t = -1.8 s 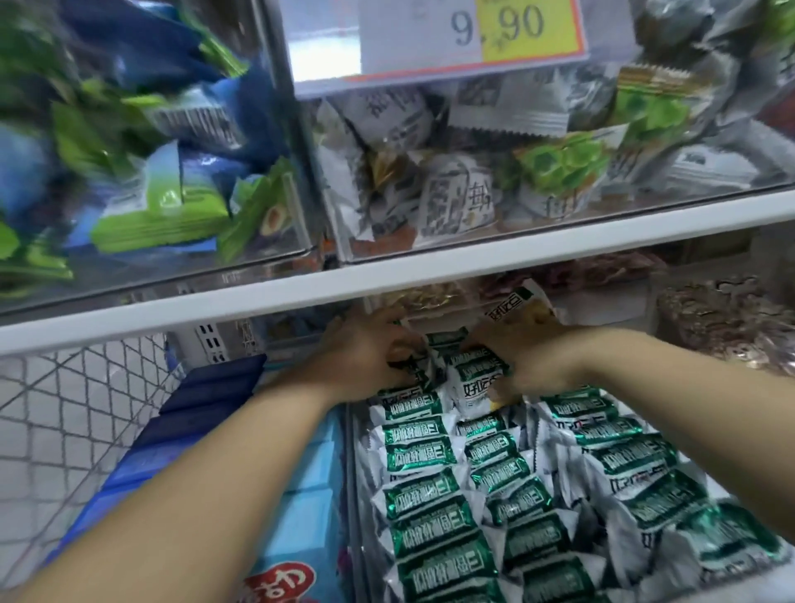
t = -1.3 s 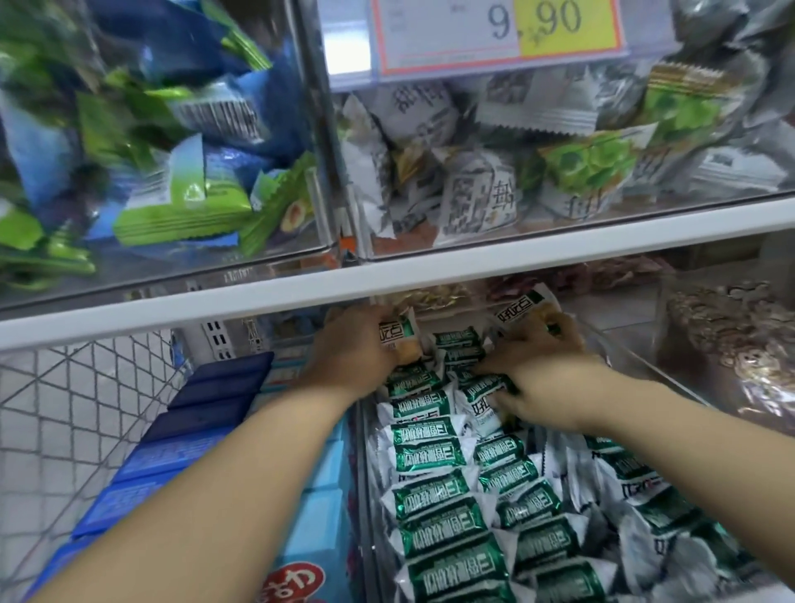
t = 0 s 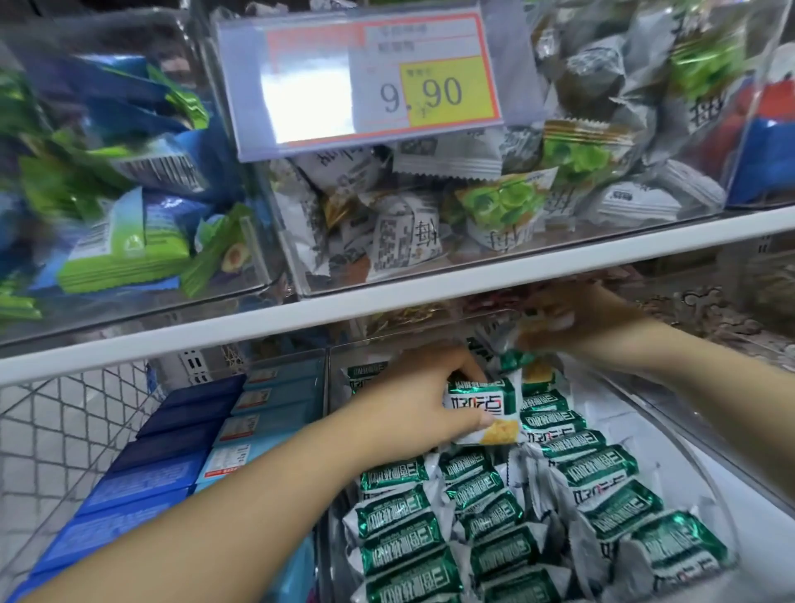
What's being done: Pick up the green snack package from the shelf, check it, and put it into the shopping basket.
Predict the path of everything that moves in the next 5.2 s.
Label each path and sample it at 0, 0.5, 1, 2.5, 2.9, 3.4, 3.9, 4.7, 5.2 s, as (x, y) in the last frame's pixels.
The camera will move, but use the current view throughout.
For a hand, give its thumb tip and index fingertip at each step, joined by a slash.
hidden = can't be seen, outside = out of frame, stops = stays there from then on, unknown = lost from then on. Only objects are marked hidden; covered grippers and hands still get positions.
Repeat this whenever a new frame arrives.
green and white cracker packet: (482, 412) (467, 432) (469, 444) (483, 488) (487, 498) stops
green and white cracker packet: (522, 336) (504, 346) (523, 371) hidden hidden hidden hidden hidden hidden
left hand: (502, 407)/(488, 375) (476, 435)/(458, 407) (473, 422)/(470, 378) (458, 417)/(444, 399) (433, 403)/(447, 388) (436, 391)/(467, 373) (411, 356)/(442, 332) (429, 370)/(432, 369) (504, 448)/(499, 392)
right hand: (509, 348)/(511, 309) (510, 359)/(512, 341) (519, 396)/(519, 336) (492, 500)/(479, 450) (475, 488)/(443, 429) (492, 493)/(447, 428) (486, 490)/(443, 429) (486, 489)/(442, 429) (533, 460)/(497, 401)

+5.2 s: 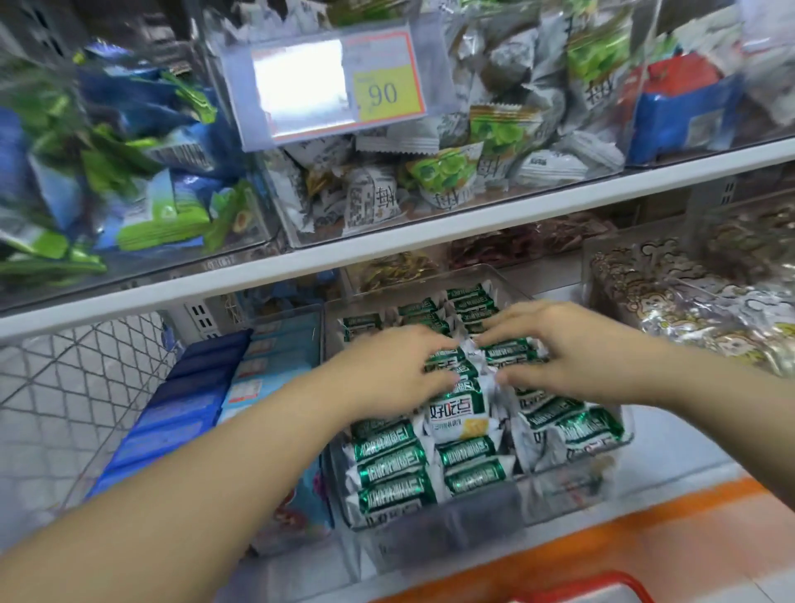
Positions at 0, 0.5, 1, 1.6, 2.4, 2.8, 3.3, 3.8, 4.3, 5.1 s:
green and white cracker packet: (589, 434) (583, 433) (609, 499) (524, 563) (491, 576) (501, 573) (513, 593) outside (482, 594) (469, 422)
left hand: (465, 370)/(465, 330) (465, 402)/(480, 339) (589, 498)/(604, 473) (483, 571)/(471, 567) (412, 557)/(432, 575) outside/(438, 583) outside/(459, 601) outside/(424, 570) (428, 598)/(417, 547) (486, 422)/(467, 374)
right hand: (485, 376)/(461, 335) (554, 444)/(526, 408) (572, 481)/(554, 448) (607, 599)/(604, 589) (540, 511)/(557, 539) (530, 533)/(519, 543) (554, 554)/(557, 577) outside (541, 578)/outside (593, 455)/(576, 425)

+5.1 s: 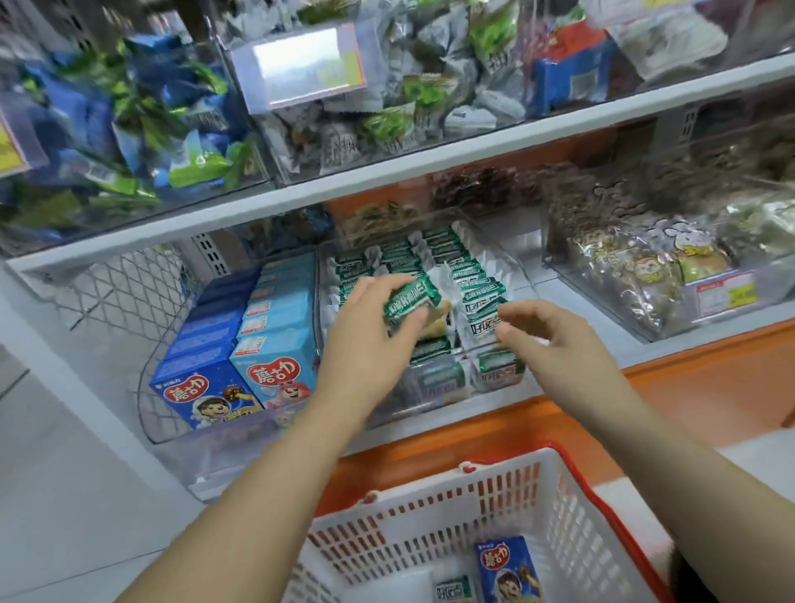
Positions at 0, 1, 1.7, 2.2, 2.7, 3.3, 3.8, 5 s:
green and white cracker packet: (415, 305) (429, 316) hidden hidden hidden hidden hidden hidden
green and white cracker packet: (486, 318) (486, 318) (512, 294) (512, 295) (508, 301) (501, 313) (505, 306) (495, 566)
left hand: (425, 302)/(415, 274) (462, 287)/(446, 282) (493, 307)/(487, 304) (448, 303)/(466, 299) (456, 280)/(462, 282) (464, 325)/(461, 311) (455, 308)/(453, 282) outside/(442, 592)
right hand: (497, 323)/(492, 307) (512, 318)/(512, 295) (540, 286)/(537, 262) (549, 292)/(554, 284) (543, 289)/(540, 316) (539, 303)/(540, 291) (534, 306)/(540, 302) (515, 578)/(521, 578)

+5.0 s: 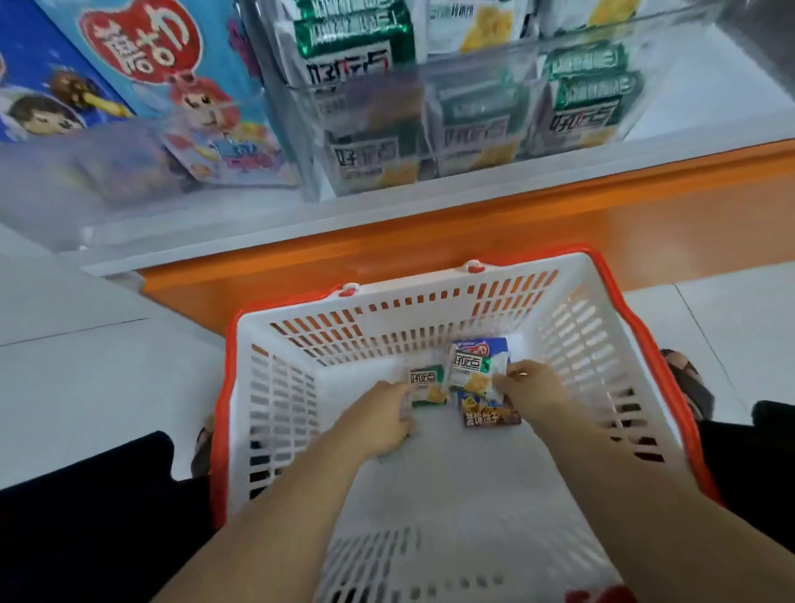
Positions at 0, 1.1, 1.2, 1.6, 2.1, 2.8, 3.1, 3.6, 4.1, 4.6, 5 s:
green and white cracker packet: (477, 368) (544, 390) stops
left hand: (413, 414)/(417, 385) outside outside outside unknown
right hand: (493, 377)/(499, 378) (695, 61)/outside (686, 58)/outside (726, 9)/outside unknown

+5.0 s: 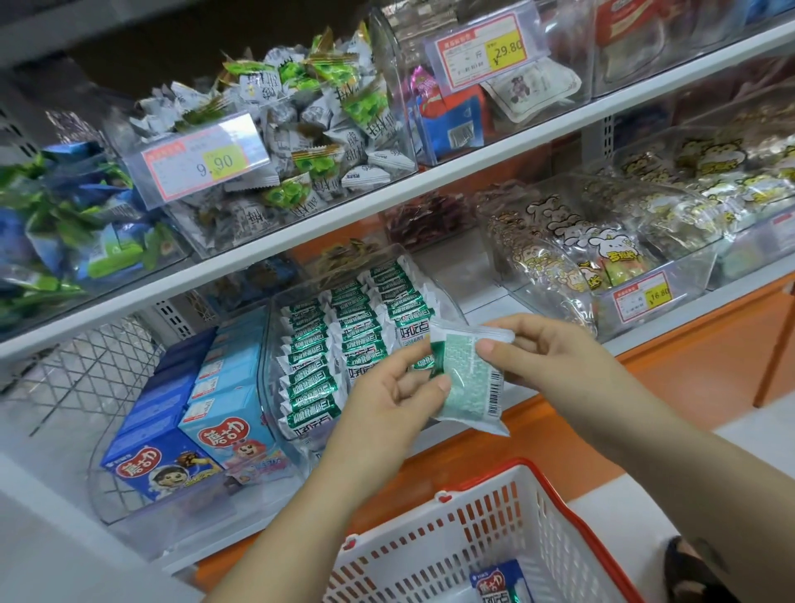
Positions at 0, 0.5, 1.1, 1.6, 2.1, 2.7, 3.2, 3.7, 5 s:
green and white cracker packet: (470, 377) (472, 359) (460, 367) (377, 355) (371, 370) (376, 377) hidden hidden hidden
green and white cracker packet: (415, 327) (415, 327) (415, 327) (415, 327) (415, 327) (418, 325) (415, 292) (407, 334) (407, 322)
left hand: (449, 381)/(451, 344) (451, 389)/(444, 345) (439, 365)/(446, 340) (392, 356)/(383, 321) (380, 363)/(369, 345) (426, 316)/(419, 294) (430, 303)/(424, 280) (429, 349)/(430, 319) (384, 299)/(385, 320)
right hand: (475, 346)/(466, 334) (498, 328)/(486, 338) (489, 338)/(486, 346) (468, 327)/(456, 323) (458, 356)/(454, 334) (453, 359)/(449, 334) (463, 309)/(461, 268) (449, 333)/(444, 330) (457, 325)/(455, 349)

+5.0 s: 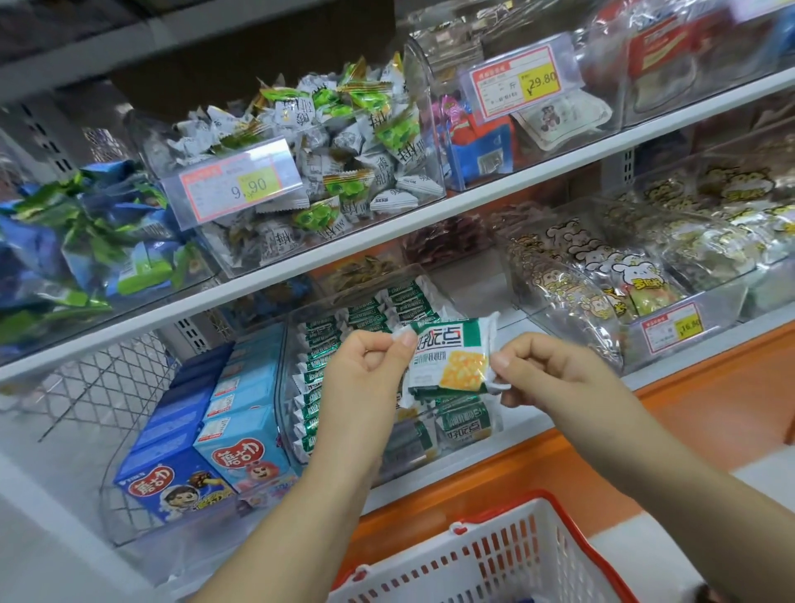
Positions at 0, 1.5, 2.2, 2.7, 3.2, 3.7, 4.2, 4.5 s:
green and white cracker packet: (448, 358) (470, 372) (483, 393) (455, 371) (390, 397) (394, 408) stops
left hand: (411, 325)/(411, 346) (433, 390)/(445, 375) (434, 369)/(440, 364) (463, 405)/(466, 347) (389, 395)/(388, 356) (397, 424)/(392, 394) (413, 343)/(414, 321) (452, 343)/(443, 316)
right hand: (489, 356)/(486, 380) (500, 369)/(492, 361) (505, 341)/(499, 336) (485, 344)/(459, 354) (483, 354)/(468, 347) (492, 353)/(490, 331) (475, 387)/(468, 345) (477, 382)/(475, 341)

